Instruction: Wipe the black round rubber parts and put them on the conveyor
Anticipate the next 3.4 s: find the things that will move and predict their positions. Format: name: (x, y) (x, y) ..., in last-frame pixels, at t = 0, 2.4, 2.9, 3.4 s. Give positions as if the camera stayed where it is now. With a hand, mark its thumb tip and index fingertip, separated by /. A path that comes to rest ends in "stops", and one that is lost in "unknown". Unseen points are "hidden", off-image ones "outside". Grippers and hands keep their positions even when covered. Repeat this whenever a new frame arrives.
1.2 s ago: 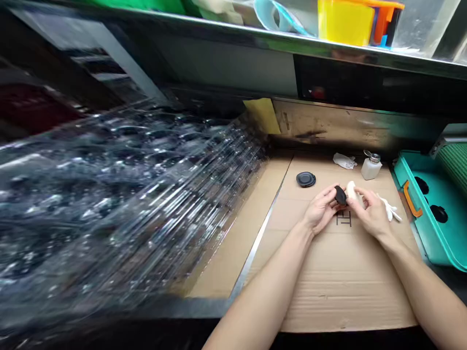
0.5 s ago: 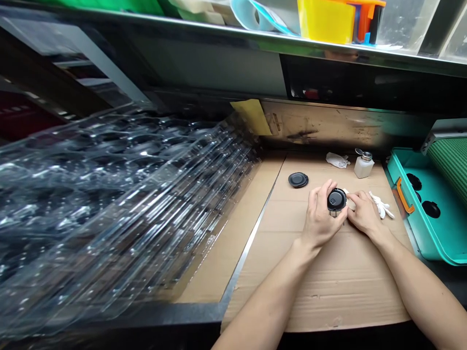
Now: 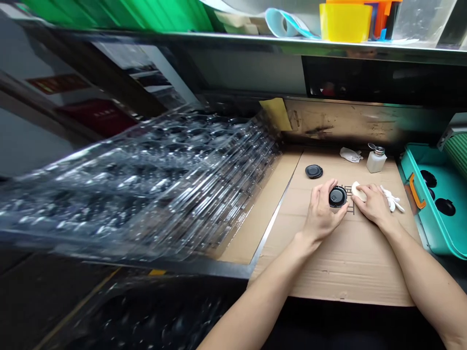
right hand: (355, 197)/(357, 190) outside outside outside

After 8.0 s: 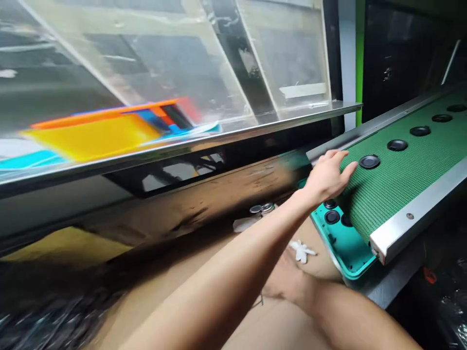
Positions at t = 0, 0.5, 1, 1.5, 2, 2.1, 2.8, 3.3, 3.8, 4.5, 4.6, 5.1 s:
black round rubber part: (370, 161) (308, 181) (238, 279) (237, 277) (236, 275) (232, 276) (235, 282) (239, 282) (226, 283) (216, 290) (219, 291) (235, 289)
cream half-round sponge: hidden hidden (255, 257) (219, 293) (210, 305) (220, 279) (201, 312) (209, 299) (226, 281) (184, 332) stops
small white cloth: (302, 251) (302, 251) (302, 251) (302, 251) (302, 251) (302, 251) (302, 251) (302, 251) (302, 251) (260, 249) (263, 238) (261, 199)
left hand: (354, 167)/(348, 158) (316, 176)/(306, 176) (234, 270)/(243, 257) (231, 269)/(246, 254) (231, 268)/(245, 253) (230, 268)/(244, 252) (231, 267)/(246, 253) (234, 267)/(248, 258) (219, 272)/(229, 263) (203, 275)/(226, 277) (207, 271)/(233, 273) (220, 268)/(252, 261)

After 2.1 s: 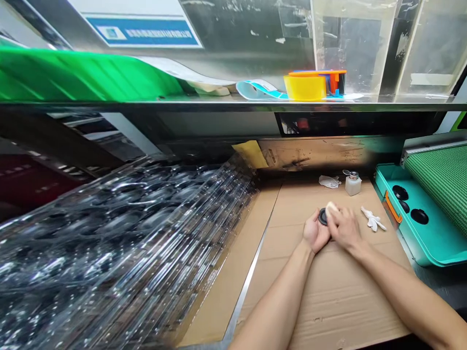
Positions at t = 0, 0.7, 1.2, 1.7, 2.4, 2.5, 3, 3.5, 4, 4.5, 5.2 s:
black round rubber part: (324, 216) (326, 220) (328, 222) (323, 218) (317, 219) (319, 220) (331, 224) (323, 221) (331, 227) (333, 229) (335, 230)
cream half-round sponge: (332, 211) (329, 224) (333, 219) (342, 213) (334, 227) stops
small white cloth: (374, 220) (374, 220) (374, 220) (374, 220) (351, 206) (355, 199) (353, 171) (350, 177) (336, 218) (337, 221) hidden
left hand: (321, 211)/(331, 204) (323, 210)/(332, 206) (323, 211)/(334, 209) (316, 209)/(323, 206) (307, 206)/(321, 214) (311, 205)/(324, 214) (321, 206)/(338, 212) (319, 209)/(331, 213) (325, 209)/(340, 222) (328, 212)/(342, 232) (329, 213)/(342, 235)
right hand: (330, 222)/(326, 213) (330, 222)/(327, 218) (335, 219)/(330, 215) (346, 209)/(347, 207) (351, 205)/(350, 204) (354, 195)/(353, 192) (357, 174)/(355, 174) (351, 176)/(353, 176) (337, 219)/(337, 220) (339, 222)/(339, 223) (340, 221)/(340, 223)

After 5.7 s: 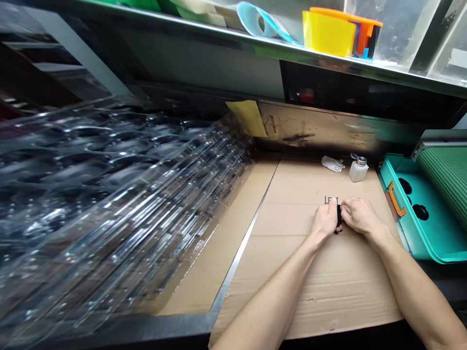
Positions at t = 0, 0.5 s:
black round rubber part: (339, 215) (321, 203)
left hand: (334, 196)/(343, 218) (316, 196)/(330, 196)
right hand: (344, 207)/(342, 210) (352, 197)/(349, 197)

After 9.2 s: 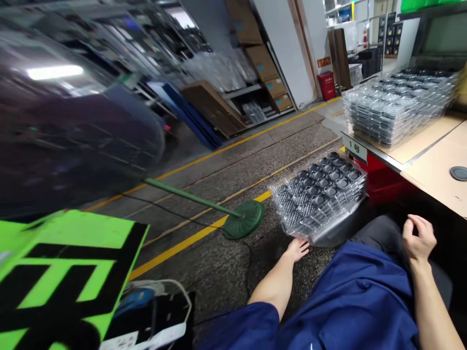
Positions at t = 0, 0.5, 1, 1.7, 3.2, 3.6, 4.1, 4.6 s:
left hand: (304, 234)/(306, 236) (303, 235)/(304, 237) (302, 235)/(304, 238) (297, 236)/(302, 237) (293, 236)/(298, 237) (294, 235)/(298, 237) (291, 236)/(295, 236) (290, 234)/(294, 235)
right hand: (411, 221)/(410, 216) (405, 230)/(402, 227) stops

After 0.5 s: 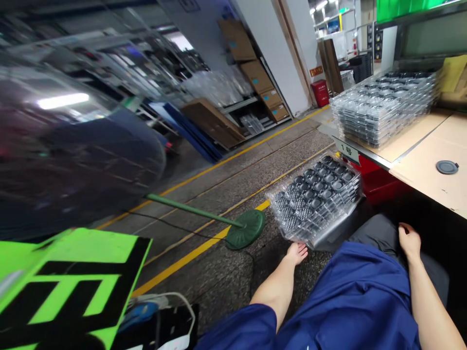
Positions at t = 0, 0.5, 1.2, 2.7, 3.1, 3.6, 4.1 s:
left hand: (302, 239)/(304, 242) (301, 240)/(303, 242) (297, 241)/(302, 241) (292, 240)/(297, 241) (292, 240)/(297, 241) (289, 241)/(294, 241) (288, 239)/(293, 239)

